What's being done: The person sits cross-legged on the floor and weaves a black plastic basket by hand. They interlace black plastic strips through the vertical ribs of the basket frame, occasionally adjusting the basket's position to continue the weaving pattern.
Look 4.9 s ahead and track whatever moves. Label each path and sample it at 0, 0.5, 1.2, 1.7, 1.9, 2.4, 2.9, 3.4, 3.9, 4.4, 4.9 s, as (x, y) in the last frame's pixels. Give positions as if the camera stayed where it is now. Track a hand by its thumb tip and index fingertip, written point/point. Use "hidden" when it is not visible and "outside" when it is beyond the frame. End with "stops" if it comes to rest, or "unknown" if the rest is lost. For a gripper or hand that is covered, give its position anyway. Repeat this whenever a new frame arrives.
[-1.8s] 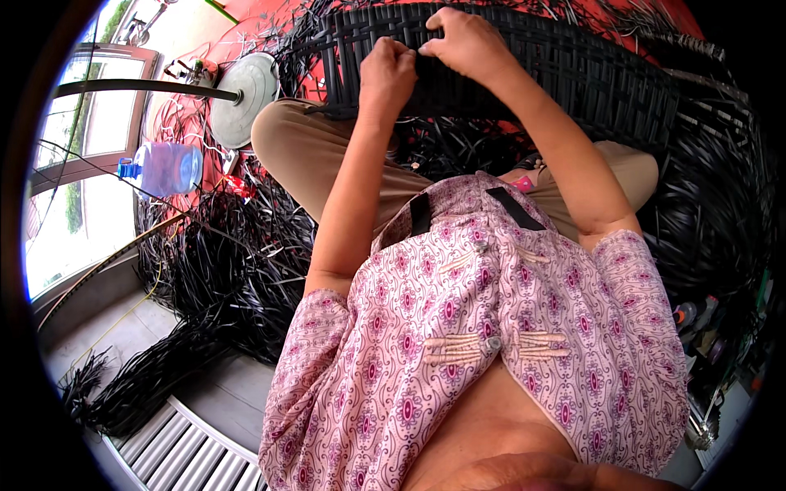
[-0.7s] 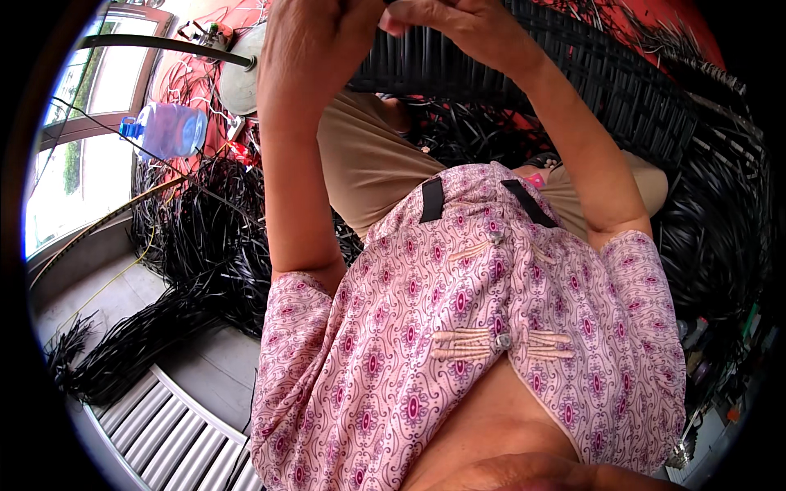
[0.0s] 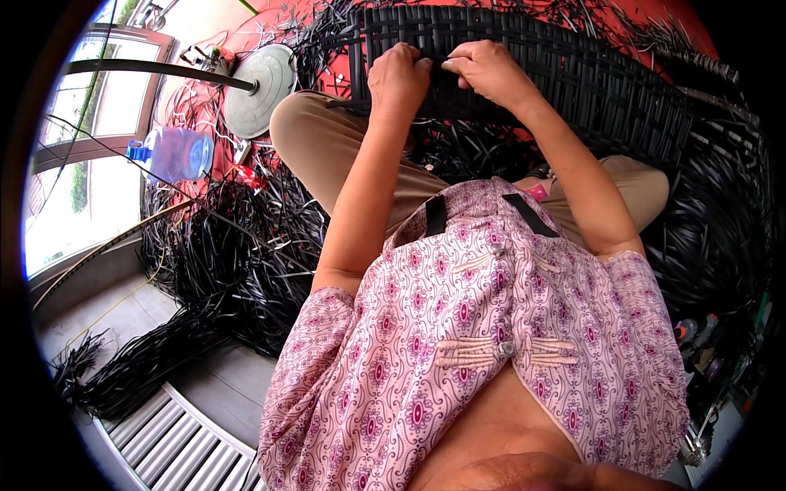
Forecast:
black plastic strip: (436, 63) (431, 59) (373, 53) (402, 41) (414, 46) (403, 56) (390, 56) (346, 38) (375, 55) stops
left hand: (427, 60)/(412, 56) (424, 59)/(418, 53) (334, 58)/(335, 60) (382, 49)/(372, 48) (402, 58)/(386, 59) (390, 58)/(383, 50) (380, 61)/(374, 62) (334, 39)/(333, 42) (370, 62)/(355, 63) (371, 63)/(359, 58) (362, 61)/(359, 56)
right hand: (447, 63)/(448, 66) (439, 61)/(436, 57) (429, 51)/(413, 35) (431, 30)/(422, 32) (431, 36)/(427, 40) (417, 55)/(419, 50) (403, 55)/(404, 45) (352, 48)/(352, 39) (381, 49)/(389, 49) stops

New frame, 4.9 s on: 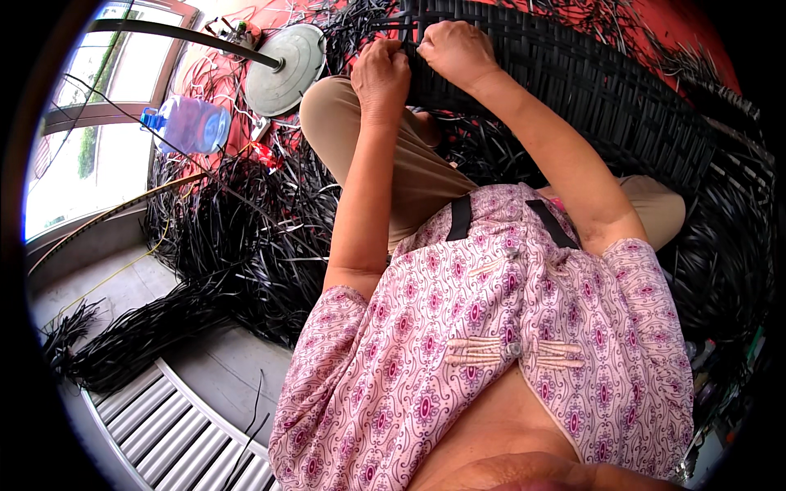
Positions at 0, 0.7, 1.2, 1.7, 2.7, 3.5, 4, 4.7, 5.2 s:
black woven basket frame: (561, 76) (561, 76) (561, 76) (550, 76) (565, 56) (611, 55) (634, 63) (633, 19) (623, 25)
black plastic strip: (411, 47) (406, 47) (397, 43) (326, 53) (402, 50) hidden hidden hidden hidden
left hand: (398, 51)/(395, 46) (400, 51)/(390, 40) (392, 44)/(394, 45) (261, 60)/(262, 63) (415, 33)/(419, 35) outside (516, 4)/(514, 16) (468, 20)/(464, 23) outside
right hand: (422, 44)/(431, 42) (419, 46)/(421, 45) (409, 44)/(411, 44) (460, 116)/(457, 80) (499, 58)/(478, 30) unknown

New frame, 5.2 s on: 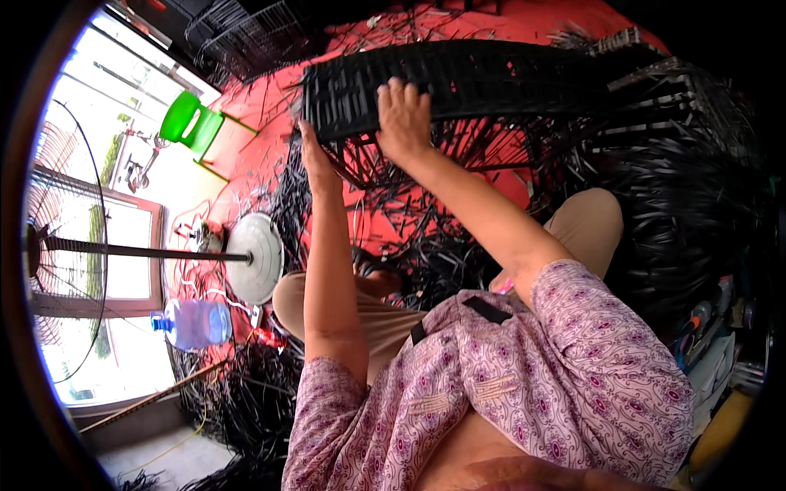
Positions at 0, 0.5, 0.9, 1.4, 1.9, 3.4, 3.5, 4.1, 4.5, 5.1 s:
black woven basket frame: (461, 96) (445, 141) (442, 153) (439, 161) (441, 161) (446, 181) (449, 178) (450, 158) (451, 143) (453, 143)
left hand: (306, 128)/(317, 124) (304, 203)/(302, 211) (306, 214)/(272, 233) (372, 208)/(361, 193) (375, 206)/(364, 190) (365, 233)/(349, 234) (366, 234)/(350, 235) (363, 203)/(327, 198) (354, 194)/(320, 189) (352, 200)/(318, 192)
right hand: (395, 112)/(392, 87) (375, 215)/(365, 178) (391, 215)/(389, 173) (394, 221)/(394, 179) (395, 225)/(400, 182) (445, 230)/(443, 198) (452, 224)/(453, 191) (483, 202)/(491, 170) (508, 183)/(523, 146) (572, 139)/(580, 127)

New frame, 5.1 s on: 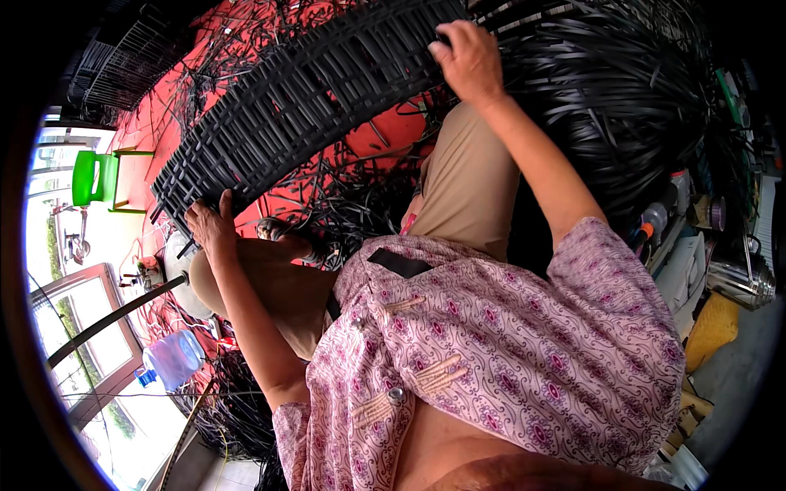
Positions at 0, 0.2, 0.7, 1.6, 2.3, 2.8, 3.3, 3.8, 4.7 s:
black woven basket frame: (301, 96) (300, 98) (302, 98) (304, 111) (311, 110) (310, 117) (299, 129) (289, 130) (272, 141)
left hand: (227, 193)/(198, 199) (229, 192)/(199, 199) (228, 193)/(199, 200) (235, 199)/(206, 206) (238, 206)/(209, 212) (241, 207)/(212, 213) (245, 206)/(213, 211) (249, 204)/(215, 209) (229, 210)/(213, 209)
right hand: (432, 44)/(440, 29) (463, 58)/(461, 46) (446, 83)/(448, 53) (494, 53)/(487, 36) (490, 33)/(485, 21) (421, 88)/(430, 60) (335, 158)/(330, 123) (274, 198)/(261, 170) (233, 188)/(216, 183)

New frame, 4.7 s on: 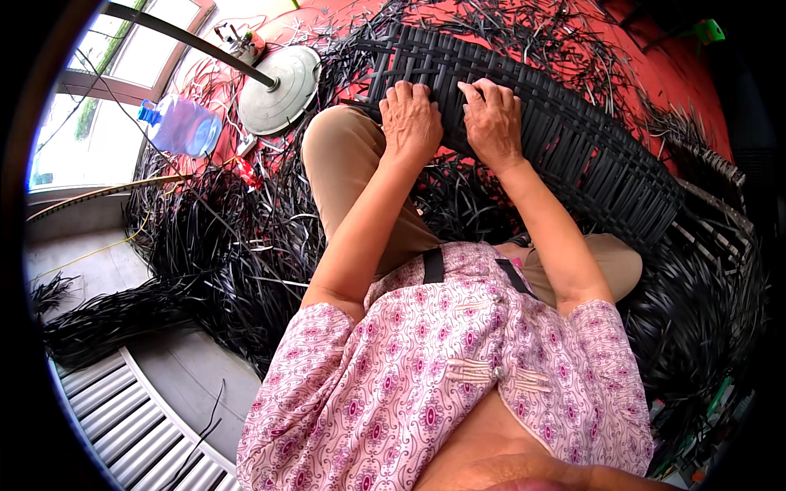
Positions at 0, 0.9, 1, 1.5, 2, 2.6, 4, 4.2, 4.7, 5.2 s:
black woven basket frame: (534, 123) (543, 139) (547, 144) (554, 142) (565, 143) (551, 139) (541, 123) (539, 122) (530, 116) (526, 114)
left hand: (434, 107)/(424, 88) (414, 77)/(404, 55) (424, 81)/(416, 61) (487, 123)/(482, 93) (487, 121)/(482, 91) (487, 120)/(481, 91) (476, 144)/(495, 116) (471, 141)/(490, 119) (431, 108)/(436, 96) (400, 97)/(411, 77)
right hand: (468, 103)/(464, 84) (473, 131)/(491, 102) (511, 138)/(534, 119) (565, 155)/(585, 147) (612, 165)/(627, 166) (661, 196)/(667, 191) (654, 221)/(670, 227) (578, 193)/(600, 177) (530, 179)/(541, 159) (532, 178)/(544, 157)

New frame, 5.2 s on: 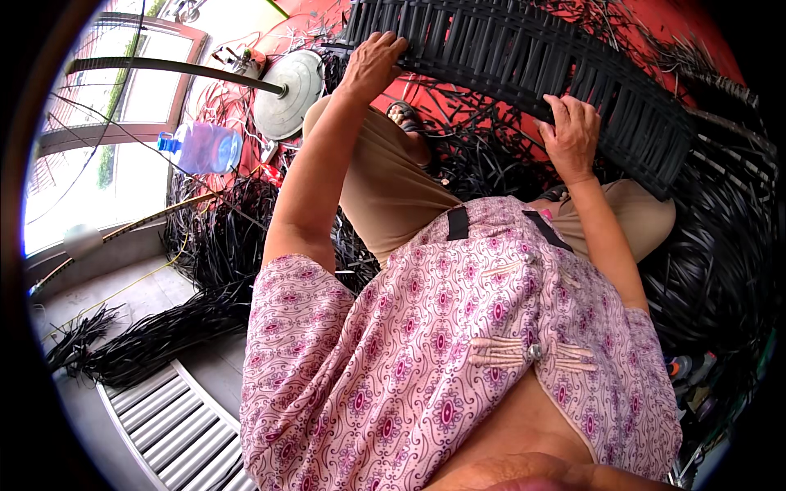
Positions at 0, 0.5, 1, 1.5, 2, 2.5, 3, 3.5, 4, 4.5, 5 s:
black woven basket frame: (522, 59) (534, 67) (535, 73) (537, 74) (522, 69) (572, 90) (563, 83) (558, 78) (551, 71) (532, 65) (548, 79)
black plastic strip: hidden hidden hidden hidden hidden hidden hidden hidden hidden (581, 303) (607, 302)
left hand: (398, 69)/(404, 48) (364, 68)/(367, 41) (353, 61)/(352, 39) (340, 65)/(340, 42) (387, 27)/(380, 13) (554, 97)/(556, 67) (554, 89)/(550, 60) (549, 83)/(547, 55) (543, 77)/(541, 50) (541, 77)/(540, 54) (578, 93)/(580, 72)
right hand: (544, 122)/(550, 96) (607, 163)/(624, 138) (607, 172)/(616, 149) (592, 174)/(610, 151) (594, 224)/(615, 213) (594, 317)/(598, 319) (583, 295)/(587, 296) (576, 294)/(580, 295) (572, 300)/(575, 300) (594, 283)/(589, 283) (610, 279)/(600, 278)

